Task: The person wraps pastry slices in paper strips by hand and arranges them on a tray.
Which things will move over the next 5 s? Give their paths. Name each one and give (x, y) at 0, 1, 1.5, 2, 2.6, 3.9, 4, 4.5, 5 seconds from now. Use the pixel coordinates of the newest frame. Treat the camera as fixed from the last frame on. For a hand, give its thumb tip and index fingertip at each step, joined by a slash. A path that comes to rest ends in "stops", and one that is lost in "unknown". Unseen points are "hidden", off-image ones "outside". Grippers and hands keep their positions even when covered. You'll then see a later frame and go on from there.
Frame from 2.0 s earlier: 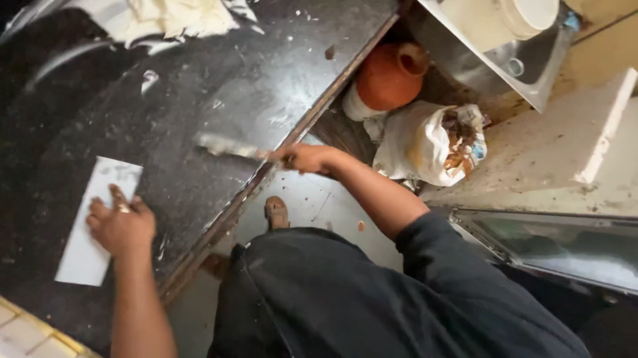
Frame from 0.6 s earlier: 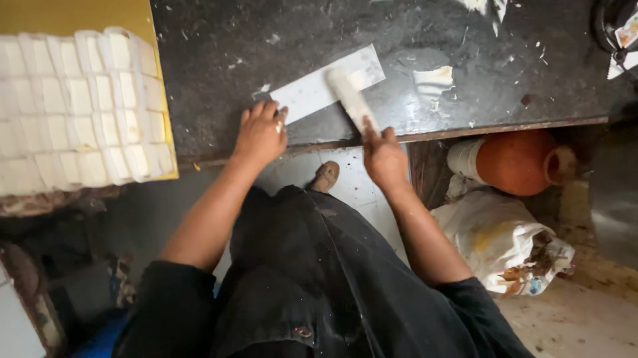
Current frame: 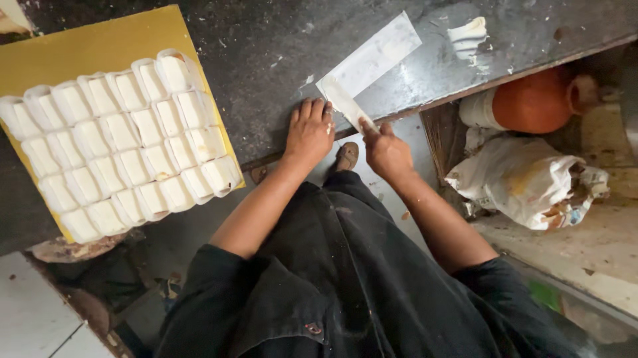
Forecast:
metal palette knife with dark handle: (354, 112) (445, 25) stops
white paper strip: (369, 58) (282, 77) (282, 77) (282, 77) (346, 63) (326, 59) (325, 60) (331, 54) (351, 46)
cream pastry slice: hidden hidden outside (337, 30) (402, 37) (355, 62) (354, 63) (363, 51) (397, 28)
left hand: (333, 124)/(328, 103) (160, 22)/outside outside (334, 37)/outside (290, 85)/(278, 41) (296, 86)/(280, 42) (297, 87)/(282, 42) stops
right hand: (367, 138)/(362, 118) (404, 16)/outside outside (333, 60)/outside (398, 46)/(435, 5) (346, 74)/(371, 44) (356, 67)/(376, 43) (370, 54)/(393, 30) (403, 23)/(415, 10)

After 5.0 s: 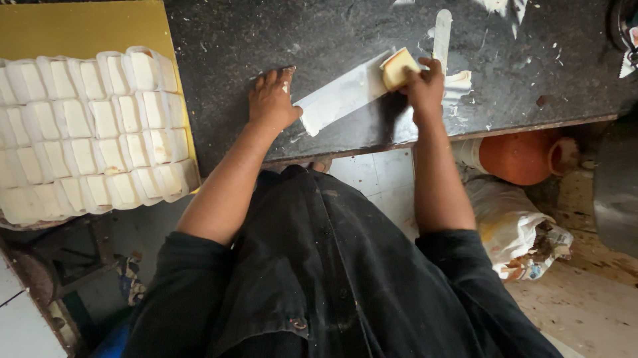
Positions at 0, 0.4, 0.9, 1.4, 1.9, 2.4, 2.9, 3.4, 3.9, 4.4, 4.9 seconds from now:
white paper strip: (349, 92) (348, 91) (347, 92) (348, 94) (332, 102) (330, 99) (321, 103) (322, 111) (279, 106) outside (34, 186)
cream pastry slice: (399, 70) (409, 68) (399, 68) (386, 79) (358, 97) (355, 93) (338, 105) (329, 117) (291, 106) outside (45, 182)
left hand: (298, 111)/(291, 68) (297, 109)/(292, 67) (299, 110)/(292, 68) (302, 111)/(294, 67) (300, 111)/(293, 69) (300, 112)/(292, 69) (300, 111)/(293, 68) (289, 103)/(285, 65) (291, 133)/(243, 118) (26, 209)/outside (53, 196)/(25, 172)
right hand: (405, 67)/(418, 56) (402, 78)/(433, 43) (386, 80)/(418, 46) (382, 87)/(407, 74) (356, 106)/(378, 86) (362, 91)/(385, 72) (333, 112)/(351, 90) (329, 135)/(332, 118) (294, 129)/(307, 78) (177, 127)/(171, 73) (93, 129)/(57, 87)

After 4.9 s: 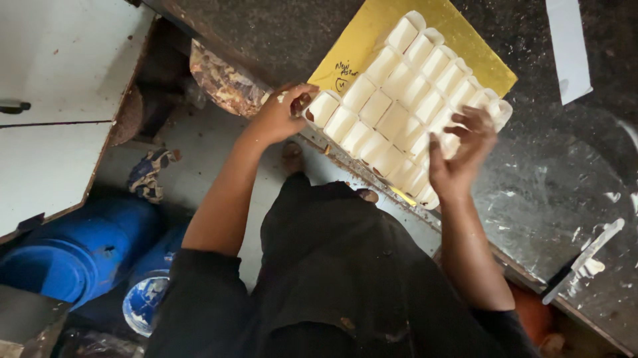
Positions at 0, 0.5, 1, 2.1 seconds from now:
white paper strip: (321, 109) (321, 109) (329, 99) (329, 99)
cream pastry slice: (321, 109) (321, 109) (329, 99) (329, 99)
white paper strip: (568, 45) (568, 45) (568, 45) (566, 194)
left hand: (308, 119)/(314, 90) (303, 119)/(314, 91) (430, 186)/(430, 133) (545, 216)/(569, 180)
right hand: (430, 134)/(474, 113) (354, 127)/(360, 99) (464, 166)/(502, 140) (564, 229)/(569, 213)

